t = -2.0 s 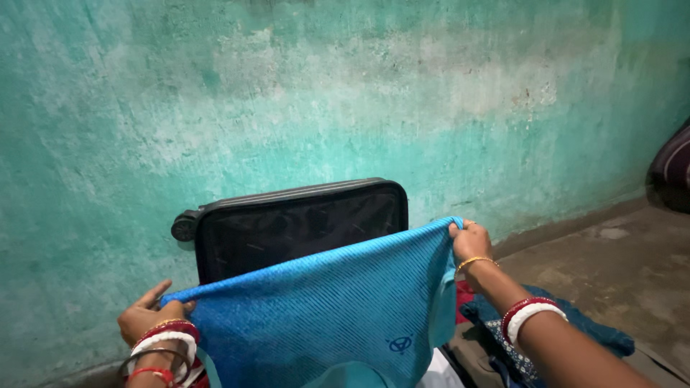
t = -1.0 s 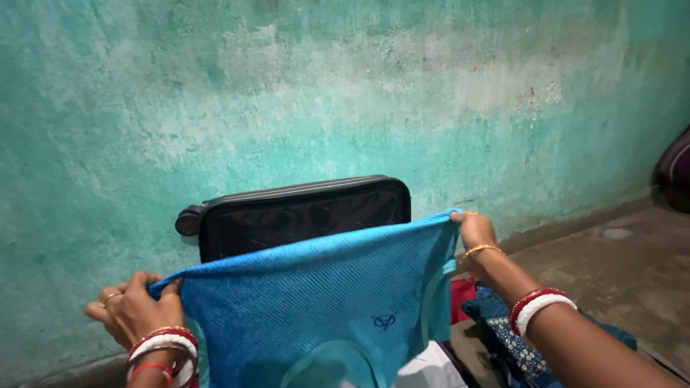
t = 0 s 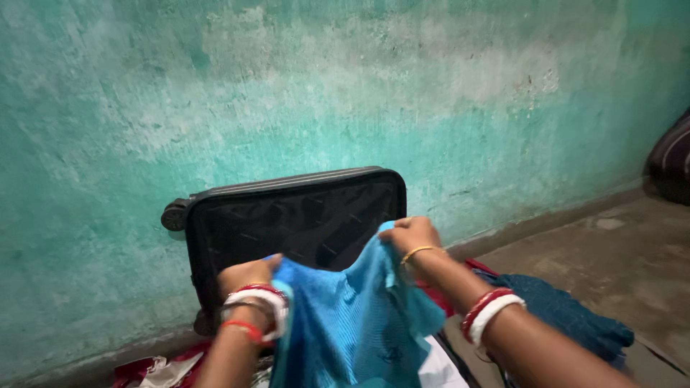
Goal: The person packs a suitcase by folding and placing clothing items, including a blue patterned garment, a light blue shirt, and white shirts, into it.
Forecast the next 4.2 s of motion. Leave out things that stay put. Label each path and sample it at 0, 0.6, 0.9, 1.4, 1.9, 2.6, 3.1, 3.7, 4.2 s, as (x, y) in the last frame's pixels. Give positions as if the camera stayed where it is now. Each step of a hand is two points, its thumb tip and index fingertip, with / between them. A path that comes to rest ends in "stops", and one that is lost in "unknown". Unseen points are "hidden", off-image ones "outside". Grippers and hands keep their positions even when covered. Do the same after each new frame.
light blue striped shirt: (347, 323) (343, 336) (340, 327) (340, 312) (327, 302) (331, 315) (333, 320) (334, 336) (346, 327)
left hand: (277, 257)/(261, 276) (325, 240)/(323, 250) (314, 248)/(316, 242) (300, 221)/(300, 209) (264, 238)/(256, 225) (263, 251)/(259, 252) (264, 268)/(265, 251) (332, 258)/(337, 253) (341, 265)/(324, 249)
right hand: (383, 236)/(395, 227) (326, 249)/(332, 234) (342, 255)/(332, 233) (365, 289)/(366, 272) (376, 232)/(376, 228) (373, 237)/(373, 234) (384, 243)/(385, 237) (329, 297)/(323, 250) (329, 247)/(333, 254)

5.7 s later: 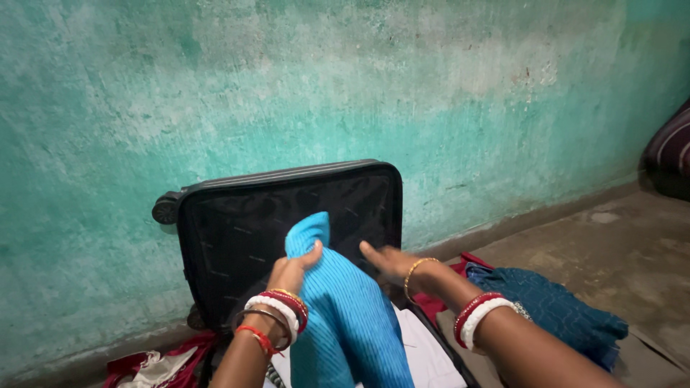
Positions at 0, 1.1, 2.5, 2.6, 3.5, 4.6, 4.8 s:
light blue striped shirt: (347, 318) (353, 322) (340, 327) (340, 325) (330, 310) (305, 296) (323, 306)
left hand: (318, 244)/(322, 259) (296, 293)/(264, 300) (305, 310)/(290, 288) (306, 320)/(290, 291) (253, 300)/(248, 296) (272, 247)/(288, 236) (298, 250)/(323, 234)
right hand: (363, 242)/(373, 253) (377, 253)/(375, 242) (379, 257)/(372, 257) (378, 256)/(368, 255) (359, 278)/(360, 269) (337, 276)/(345, 237) (328, 288)/(335, 226)

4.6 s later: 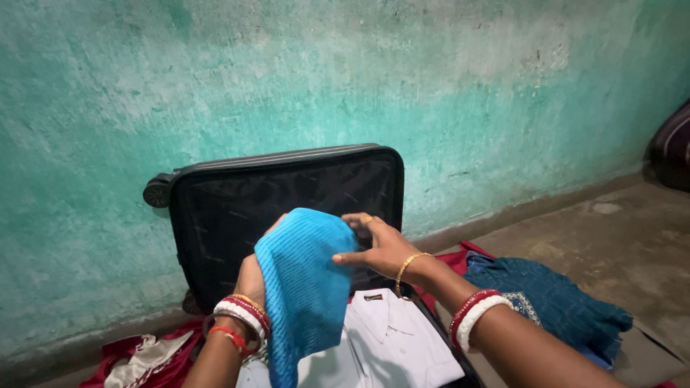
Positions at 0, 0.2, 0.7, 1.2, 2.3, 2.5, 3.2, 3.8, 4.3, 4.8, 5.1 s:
light blue striped shirt: (305, 282) (325, 293) (346, 306) (352, 302) (373, 279) (365, 279) (368, 265) (369, 286) (396, 287) (462, 267) (505, 268)
left hand: (271, 231)/(288, 220) (299, 235)/(324, 219) (308, 233)/(321, 251) (317, 231)/(343, 247) (311, 290)/(306, 291) (300, 268)/(287, 260) (343, 269)/(345, 280) (305, 285)/(295, 268) (329, 271)/(338, 268) (416, 251)/(419, 255) (457, 259)/(462, 267)
right hand: (338, 262)/(347, 222) (329, 274)/(337, 210) (335, 289)/(334, 271) (336, 285)/(331, 268) (368, 230)/(375, 232) (376, 226)/(386, 237) (365, 199)/(355, 223) (400, 239)/(402, 244) (424, 250)/(432, 242) (497, 241)/(484, 235) (541, 247)/(527, 237)

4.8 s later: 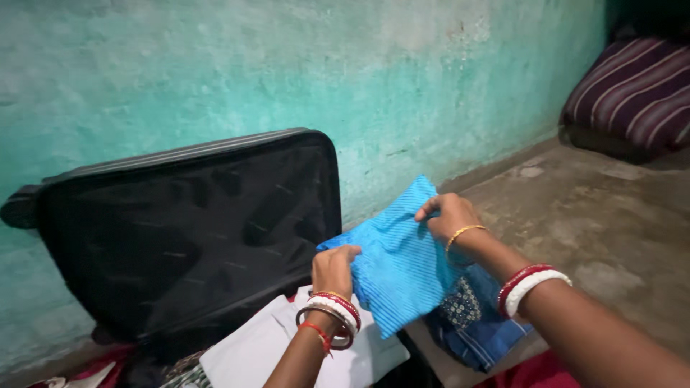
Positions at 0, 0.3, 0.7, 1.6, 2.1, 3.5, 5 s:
light blue striped shirt: (397, 259) (440, 254) (469, 252) (482, 277) (479, 281) (479, 274) (479, 274)
white collared shirt: (361, 350) (361, 350) (361, 350) (361, 350) (361, 350) (315, 349) (321, 317)
left hand: (351, 246)/(355, 248) (395, 248)/(401, 254) (448, 269)/(436, 248) (461, 276)/(439, 251) (464, 295)/(444, 265) (298, 315)/(285, 315) (310, 310)/(299, 325)
right hand: (434, 223)/(421, 218) (476, 224)/(462, 215) (508, 230)/(493, 214) (470, 252)/(479, 230) (461, 263)/(468, 240) (302, 323)/(312, 307) (331, 292)/(330, 288)

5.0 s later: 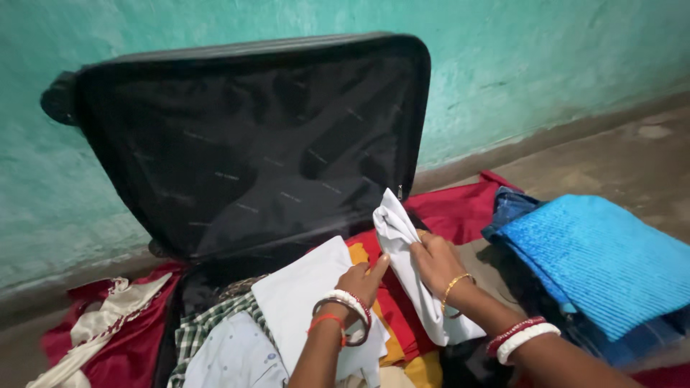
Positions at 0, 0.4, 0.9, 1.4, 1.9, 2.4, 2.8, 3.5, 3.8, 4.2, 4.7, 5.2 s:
white collared shirt: (418, 275) (383, 254) (293, 255) (288, 245) (308, 256) (322, 266) (320, 269) (329, 269) (321, 283) (309, 242) (309, 236) (300, 240)
left hand: (387, 257)/(368, 267) (367, 194)/(376, 212) (256, 153)/(277, 169) (227, 184)/(278, 196) (216, 180)/(278, 175) (273, 222)/(299, 221) (256, 210)/(291, 205) (201, 191)/(235, 177) (205, 188)/(242, 178) (203, 165)/(245, 148) (181, 145)/(233, 123) (164, 137)/(217, 117)
right hand: (415, 243)/(411, 237) (380, 220)/(368, 218) (290, 195)/(278, 215) (284, 198)/(281, 221) (317, 203)/(297, 209) (303, 214)/(305, 222) (327, 203)/(324, 192) (419, 212)/(415, 205) (407, 290)/(422, 283) (398, 246)/(399, 204) (359, 247)/(349, 236) (341, 256)/(343, 231)

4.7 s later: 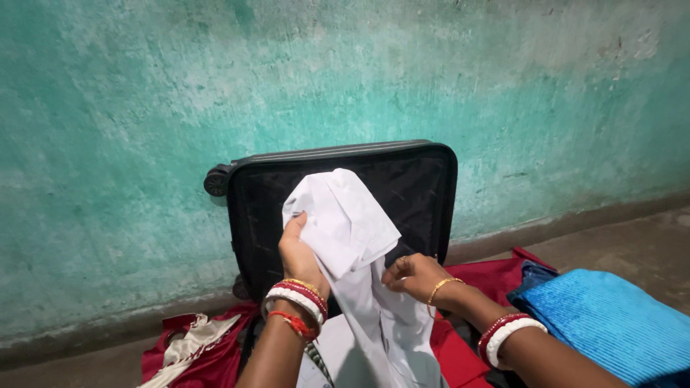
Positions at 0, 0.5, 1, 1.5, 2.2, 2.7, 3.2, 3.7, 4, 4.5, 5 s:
white collared shirt: (361, 269) (357, 269) (345, 269) (339, 281) (377, 275) (371, 271) (363, 288) (357, 311) (362, 316) (355, 332) (358, 335)
left hand: (300, 213)/(323, 202) (293, 209)/(315, 199) (298, 212)/(320, 204) (296, 219)/(314, 214) (374, 243)/(390, 233) (330, 236)/(318, 228) (312, 263)/(339, 270) (312, 298)/(322, 306) (306, 297)/(313, 306) (322, 288)/(324, 283) (328, 298)/(318, 315)
right hand: (391, 288)/(384, 281) (379, 290)/(380, 275) (379, 275)/(362, 277) (396, 230)/(391, 232) (346, 274)/(345, 274) (375, 246)/(357, 250) (349, 280)/(338, 271) (359, 341)/(345, 313) (398, 349)/(376, 350) (388, 313)/(402, 307) (370, 302)/(372, 311)

